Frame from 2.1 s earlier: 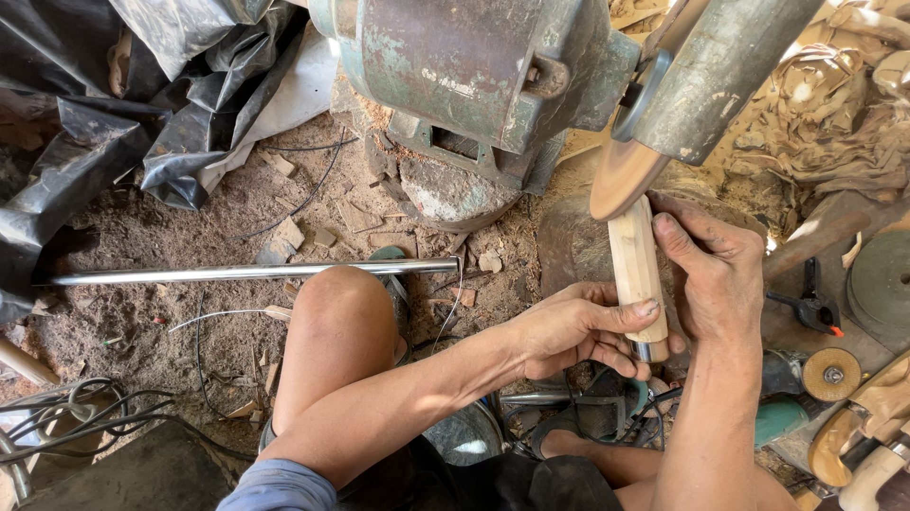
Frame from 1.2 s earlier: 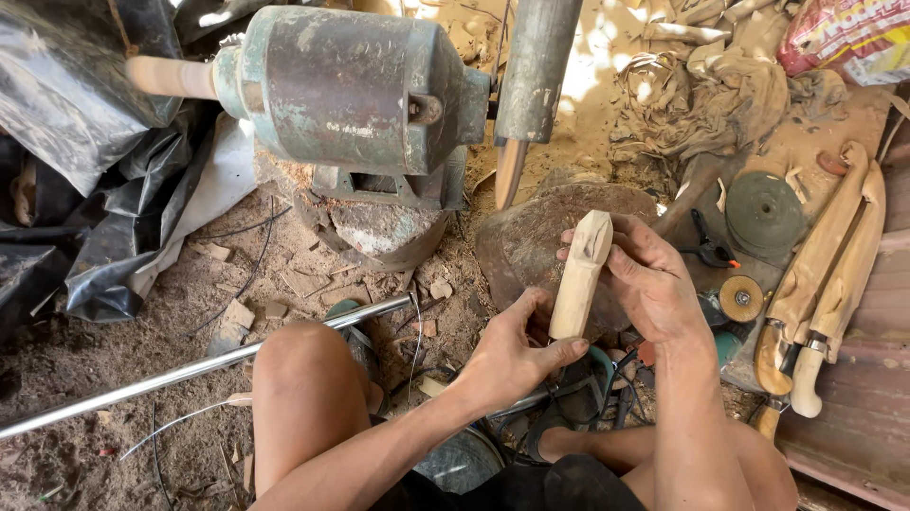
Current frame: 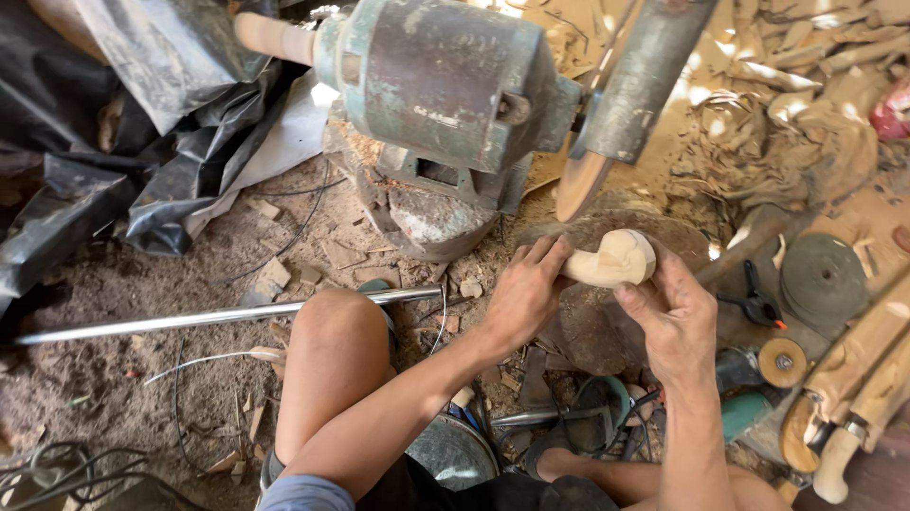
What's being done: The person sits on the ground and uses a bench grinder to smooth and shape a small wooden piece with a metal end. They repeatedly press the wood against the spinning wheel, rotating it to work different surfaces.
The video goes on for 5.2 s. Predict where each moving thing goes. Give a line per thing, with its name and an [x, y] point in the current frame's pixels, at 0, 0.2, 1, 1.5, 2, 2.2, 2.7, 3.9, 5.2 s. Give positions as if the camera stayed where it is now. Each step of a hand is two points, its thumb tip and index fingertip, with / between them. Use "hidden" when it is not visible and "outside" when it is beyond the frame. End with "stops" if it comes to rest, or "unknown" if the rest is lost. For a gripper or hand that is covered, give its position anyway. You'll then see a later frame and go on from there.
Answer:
curved wooden handle with metal ferrule: [609, 263] [597, 254] [591, 243] [599, 255] [605, 273] [606, 278] [613, 251] [646, 310] [586, 236]
left hand: [567, 274]/[571, 239] [578, 282]/[563, 235] [602, 273]/[584, 222] [628, 297]/[620, 274] [637, 309]/[639, 325] [632, 302]/[641, 331] [636, 300]/[597, 288] [622, 383]/[602, 353] [561, 253]/[552, 212]
right hand: [618, 287]/[636, 237] [609, 277]/[624, 232] [606, 258]/[616, 216] [619, 249]/[618, 218] [621, 242]/[619, 218] [622, 238]/[617, 218] [651, 236]/[631, 217] [696, 295]/[680, 255] [590, 257]/[613, 212]

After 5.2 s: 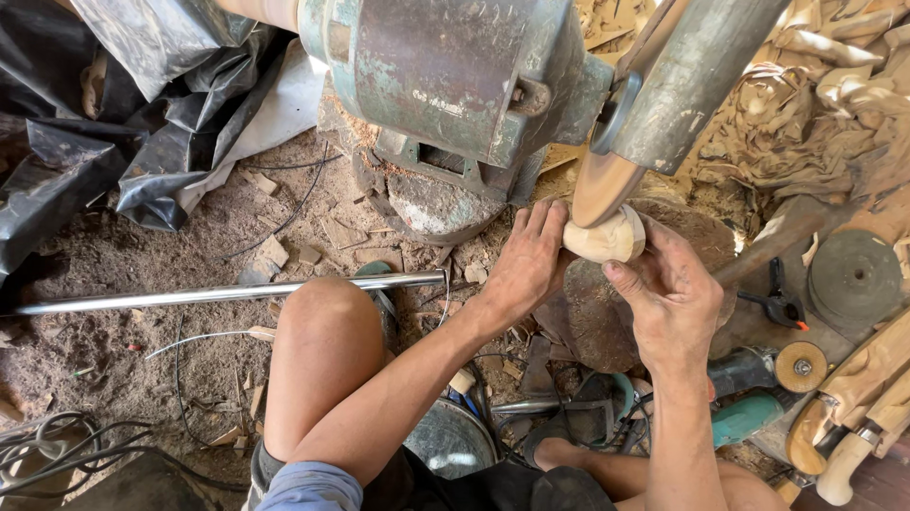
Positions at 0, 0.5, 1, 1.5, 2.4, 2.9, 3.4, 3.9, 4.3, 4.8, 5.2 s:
curved wooden handle with metal ferrule: [603, 237] [604, 237] [613, 241] [619, 263] [671, 295] [665, 318] [657, 313] [627, 275] [614, 253] [615, 250] [617, 259]
left hand: [574, 251]/[566, 205] [578, 256]/[570, 209] [620, 275]/[603, 233] [643, 310]/[640, 308] [659, 371]/[648, 336] [659, 400]/[640, 358] [662, 411]/[642, 346] [611, 328]/[599, 277] [607, 302]/[602, 260] [618, 290]/[616, 251] [619, 296]/[613, 263]
right hand: [606, 266]/[637, 216] [606, 264]/[638, 212] [617, 258]/[638, 208] [648, 235]/[645, 209] [711, 275]/[689, 240] [704, 294]/[678, 256] [700, 310]/[681, 256] [646, 287]/[667, 225] [628, 258]/[645, 201] [625, 244]/[633, 191] [628, 240]/[639, 186]

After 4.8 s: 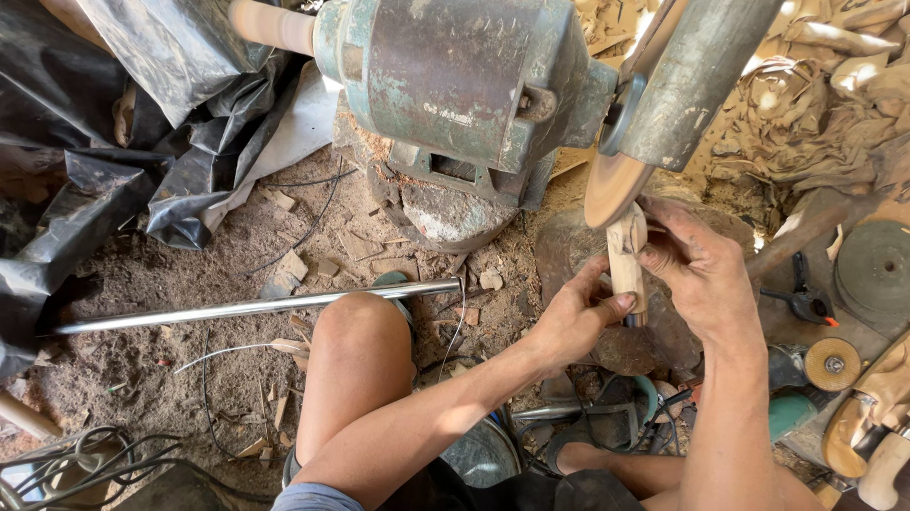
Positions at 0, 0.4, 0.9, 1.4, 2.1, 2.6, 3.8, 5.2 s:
curved wooden handle with metal ferrule: [626, 260] [628, 269] [626, 280] [627, 267] [648, 299] [610, 256] [595, 250] [596, 244]
left hand: [631, 300]/[628, 261] [631, 306]/[625, 273] [627, 299]/[635, 307] [621, 271]/[625, 305] [603, 291]/[607, 320] [553, 246]/[567, 247] [544, 237]/[564, 238] [552, 229]/[561, 233]
right hand: [635, 253]/[641, 200] [638, 249]/[647, 195] [646, 236]/[645, 204] [651, 235]/[647, 201] [713, 291]/[709, 241] [658, 266]/[663, 229] [614, 266]/[643, 227] [630, 257]/[647, 222]

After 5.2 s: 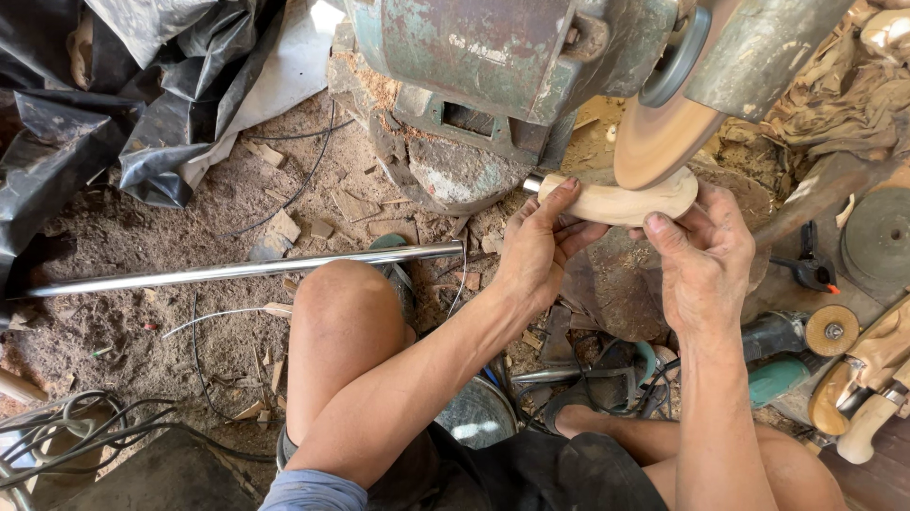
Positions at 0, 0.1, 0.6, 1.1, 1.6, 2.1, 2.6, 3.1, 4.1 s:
curved wooden handle with metal ferrule: [617, 203] [615, 204] [604, 219] [622, 208] [617, 203] [604, 219] [608, 209] stops
left hand: [569, 186]/[576, 191] [565, 187]/[570, 194] [569, 214]/[560, 196] [578, 196]/[594, 199] [576, 185]/[594, 193] [566, 195]/[576, 200] [573, 191]/[579, 194] [565, 186]/[578, 194] [570, 186]/[576, 187]
right hand: [657, 216]/[676, 178] [652, 220]/[671, 182] [635, 252]/[652, 203] [662, 232]/[680, 177] [644, 216]/[674, 171] [624, 252]/[661, 193] [643, 232]/[662, 182] [632, 226]/[657, 188] [645, 221]/[664, 180]

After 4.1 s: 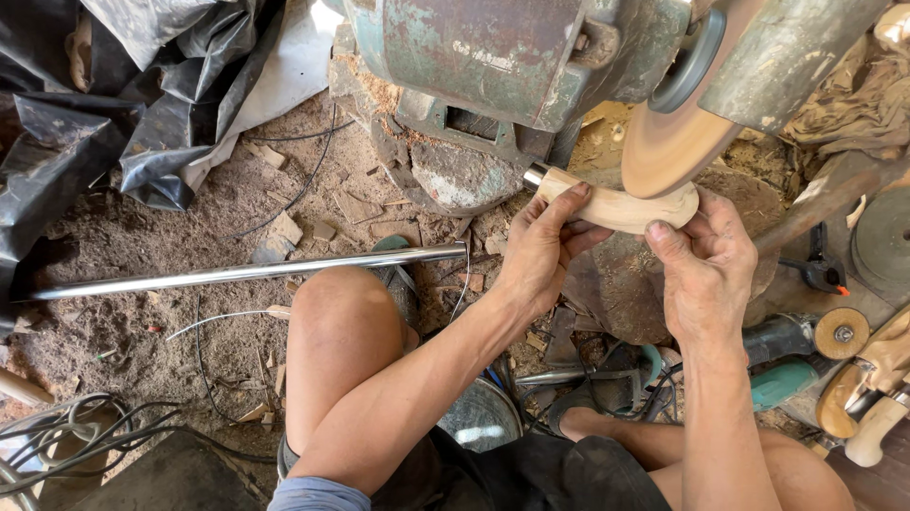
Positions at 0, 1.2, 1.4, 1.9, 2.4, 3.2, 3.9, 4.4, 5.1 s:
curved wooden handle with metal ferrule: [616, 207] [656, 244] [638, 223] [618, 203] [601, 206] [626, 213] [609, 252] [639, 246] [699, 291]
left hand: [579, 189]/[584, 190] [647, 301]/[632, 270] [636, 263]/[621, 213] [612, 235]/[594, 205] [588, 235]/[577, 203] [634, 250]/[610, 217] [590, 316]/[593, 278] [620, 280]/[597, 237] [688, 410]/[682, 320]
right hand: [657, 227]/[676, 184] [689, 235]/[689, 182] [689, 224]/[704, 175] [664, 207]/[690, 159] [637, 220]/[660, 176] [664, 207]/[676, 160] [640, 244]/[634, 192] [688, 247]/[694, 206] [750, 275]/[719, 219]

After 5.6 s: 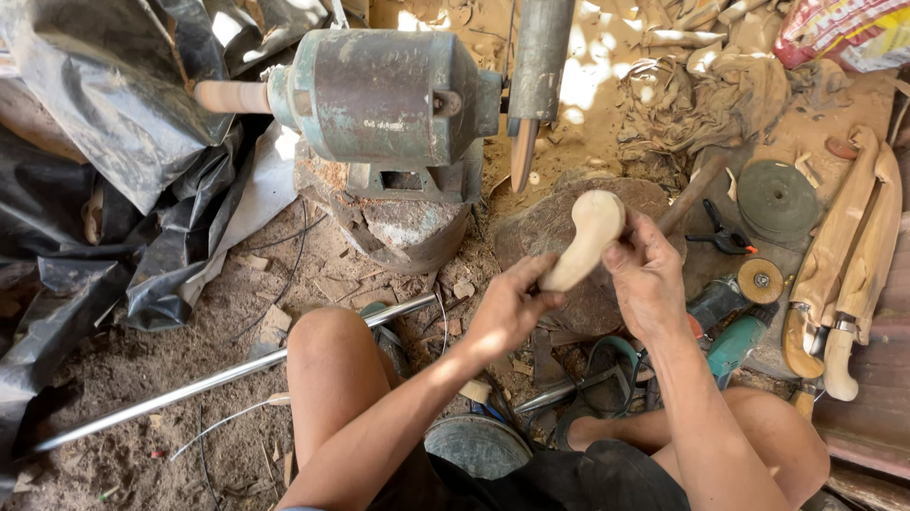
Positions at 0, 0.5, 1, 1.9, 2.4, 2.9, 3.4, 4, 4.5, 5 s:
curved wooden handle with metal ferrule: [586, 244] [579, 234] [566, 215] [541, 188] [545, 178] [539, 189] [566, 234] [583, 240] [576, 231] [565, 225]
left hand: [565, 301]/[563, 254] [565, 294]/[552, 249] [569, 277]/[545, 243] [545, 215]/[549, 219] [544, 195]/[547, 200] [542, 216]/[546, 216] [564, 304]/[548, 291] [573, 308]/[545, 272] [577, 296]/[563, 287] [586, 285]/[561, 278]
right hand: [608, 244]/[608, 204] [600, 245]/[605, 190] [589, 208]/[590, 164] [555, 148]/[542, 138] [561, 142]/[551, 136] [554, 152]/[544, 135] [600, 226]/[586, 188] [615, 233]/[606, 186] [602, 223]/[591, 191] [579, 229]/[570, 198]

